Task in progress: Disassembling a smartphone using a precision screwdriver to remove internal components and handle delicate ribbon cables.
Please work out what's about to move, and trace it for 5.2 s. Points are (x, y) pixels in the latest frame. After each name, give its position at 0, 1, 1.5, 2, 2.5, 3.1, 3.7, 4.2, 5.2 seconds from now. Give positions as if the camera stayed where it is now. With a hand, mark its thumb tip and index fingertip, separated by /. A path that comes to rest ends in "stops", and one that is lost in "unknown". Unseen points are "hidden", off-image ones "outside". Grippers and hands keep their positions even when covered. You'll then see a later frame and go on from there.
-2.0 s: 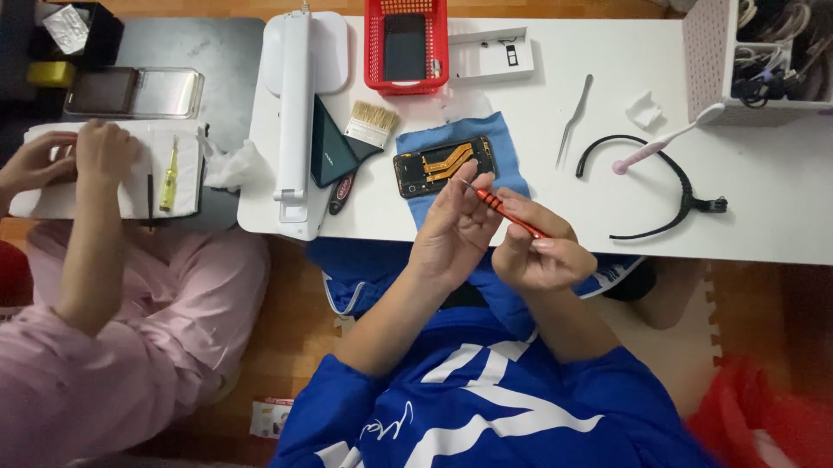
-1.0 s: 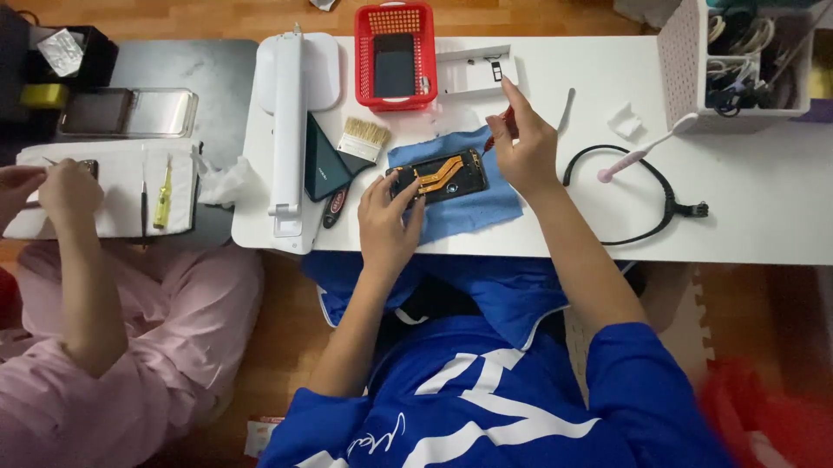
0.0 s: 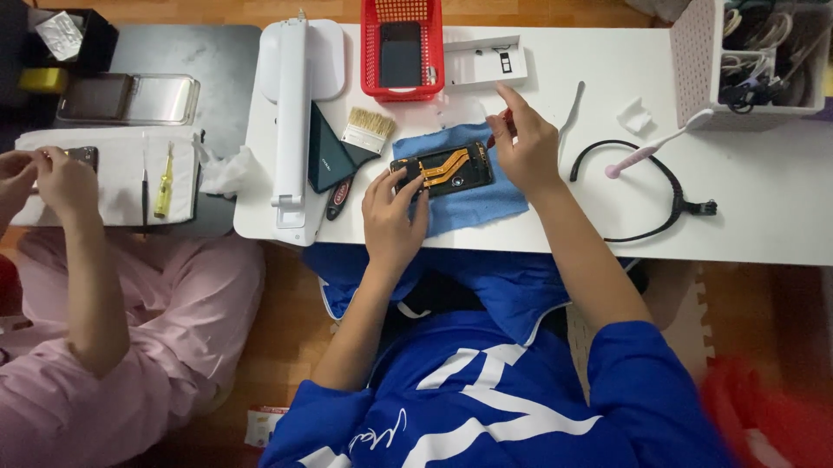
red precision screwdriver: (501, 126) (492, 132) (495, 130) (498, 124) (498, 126) (496, 127) (495, 129) (481, 126) (483, 123)
left hand: (424, 196)/(420, 177) (422, 192)/(421, 177) (423, 193)/(420, 179) (426, 193)/(422, 178) (426, 193)/(423, 177) (437, 201)/(426, 168) (442, 221)/(439, 181) stops
right hand: (489, 114)/(500, 85) (478, 123)/(471, 100) (500, 115)/(489, 88) (494, 125)/(493, 89) (484, 129)/(493, 92) (493, 128)/(492, 92) (476, 141)/(485, 99) (471, 121)/(490, 125) (482, 112)/(498, 114)

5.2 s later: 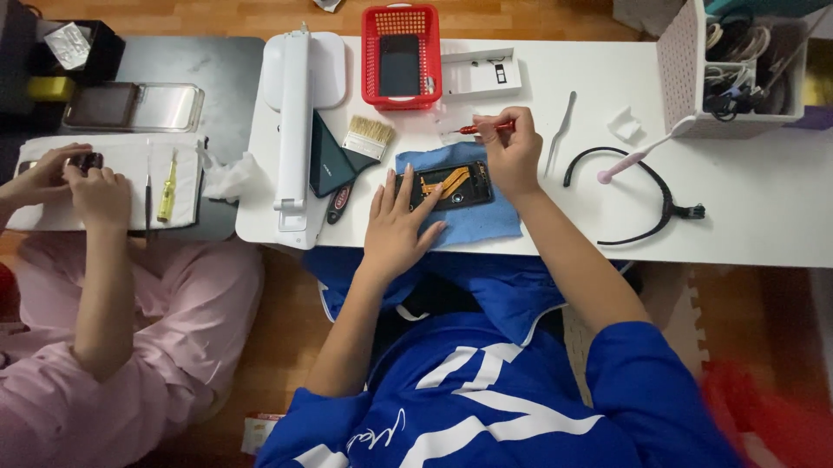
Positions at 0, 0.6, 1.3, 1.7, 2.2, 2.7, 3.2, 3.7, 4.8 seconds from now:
red precision screwdriver: (482, 129) (520, 164) (515, 177) (508, 215) (508, 223) (508, 222) (508, 219) (543, 189) (512, 177)
left hand: (442, 223)/(441, 187) (449, 208)/(449, 177) (470, 185)/(469, 173) (453, 183)/(451, 170) (456, 192)/(456, 178) (458, 194)/(455, 178) (461, 195)/(460, 173) (440, 192)/(432, 173) (440, 210)/(408, 167)
right hand: (481, 118)/(496, 120) (529, 152)/(542, 145) (526, 166)/(537, 161) (523, 225)/(542, 232) (517, 229)/(537, 235) (515, 233)/(536, 236) (524, 230)/(543, 236) (549, 183)/(573, 175) (514, 166)/(517, 148)

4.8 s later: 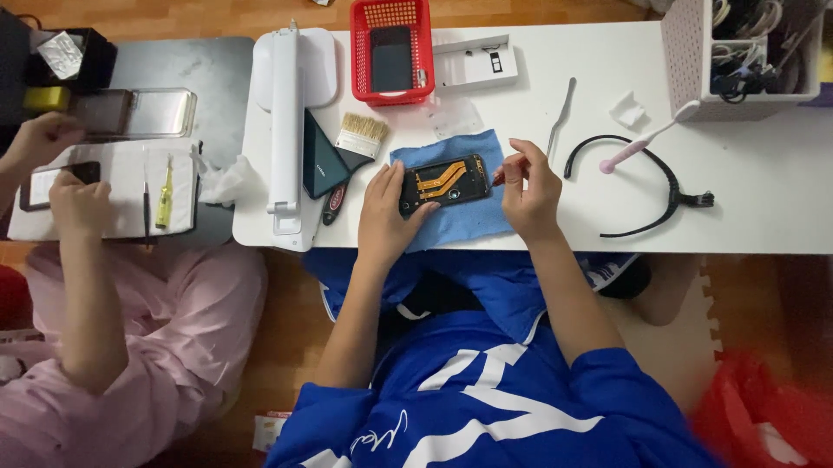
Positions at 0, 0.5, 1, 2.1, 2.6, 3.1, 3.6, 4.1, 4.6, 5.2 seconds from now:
red precision screwdriver: (508, 170) (504, 170) (504, 169) (524, 165) stops
right hand: (509, 158)/(512, 139) (507, 160)/(508, 139) (511, 162)/(507, 138) (538, 148)/(544, 130) (540, 146)/(544, 133) (544, 145)/(548, 133) (544, 148)/(546, 134) stops

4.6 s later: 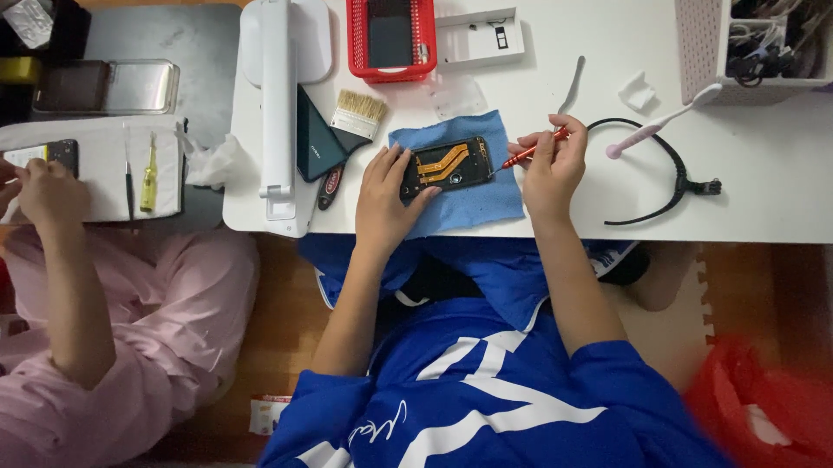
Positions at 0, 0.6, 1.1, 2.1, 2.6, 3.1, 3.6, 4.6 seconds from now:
left hand: (436, 191)/(408, 149) (436, 191)/(408, 150) (437, 193)/(408, 151) (439, 193)/(409, 152) (439, 192)/(412, 151) (492, 215)/(483, 169) (499, 216)/(492, 175) (425, 192)/(392, 158)

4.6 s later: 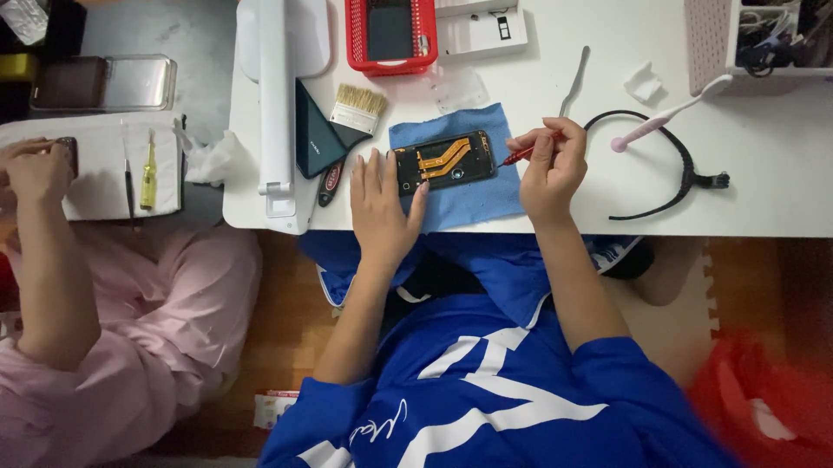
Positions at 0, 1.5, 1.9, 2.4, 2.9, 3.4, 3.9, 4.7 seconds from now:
red precision screwdriver: (530, 151) (505, 141) (507, 144) (506, 144) (509, 145) (510, 140) (502, 93) (478, 82)
right hand: (550, 133)/(547, 120) (503, 148)/(505, 103) (508, 139)/(510, 94) (487, 149)/(494, 106) (485, 147)/(501, 101) (502, 139)/(505, 92) (492, 82)/(508, 64) (473, 67)/(486, 57)

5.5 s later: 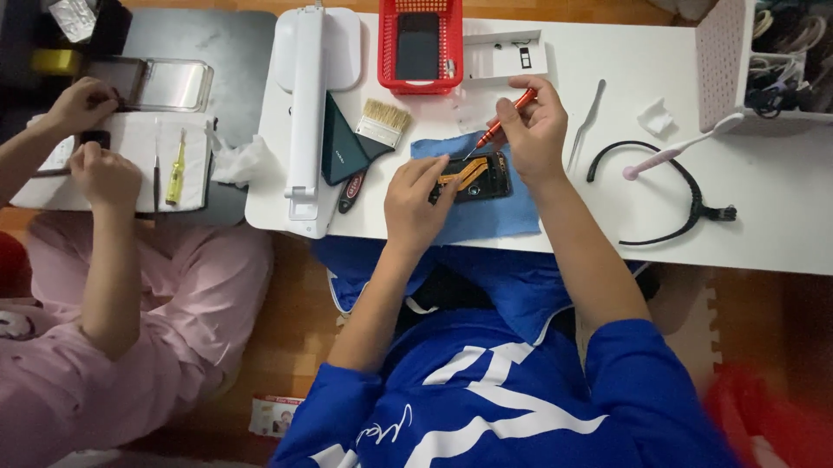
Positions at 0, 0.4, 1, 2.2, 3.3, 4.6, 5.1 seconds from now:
red precision screwdriver: (501, 124) (531, 145) (535, 155) (541, 155) (532, 157) (505, 159) (514, 162)
left hand: (455, 180)/(447, 157) (457, 197)/(435, 157) (485, 215)/(483, 186) (494, 210)/(493, 180) (441, 197)/(432, 168) (436, 199)/(427, 168) (442, 204)/(427, 169)
right hand: (501, 103)/(512, 81) (534, 121)/(544, 108) (537, 134)/(544, 126) (546, 134)/(551, 125) (532, 138)/(537, 127) (499, 161)/(497, 120) (494, 160)/(503, 124)

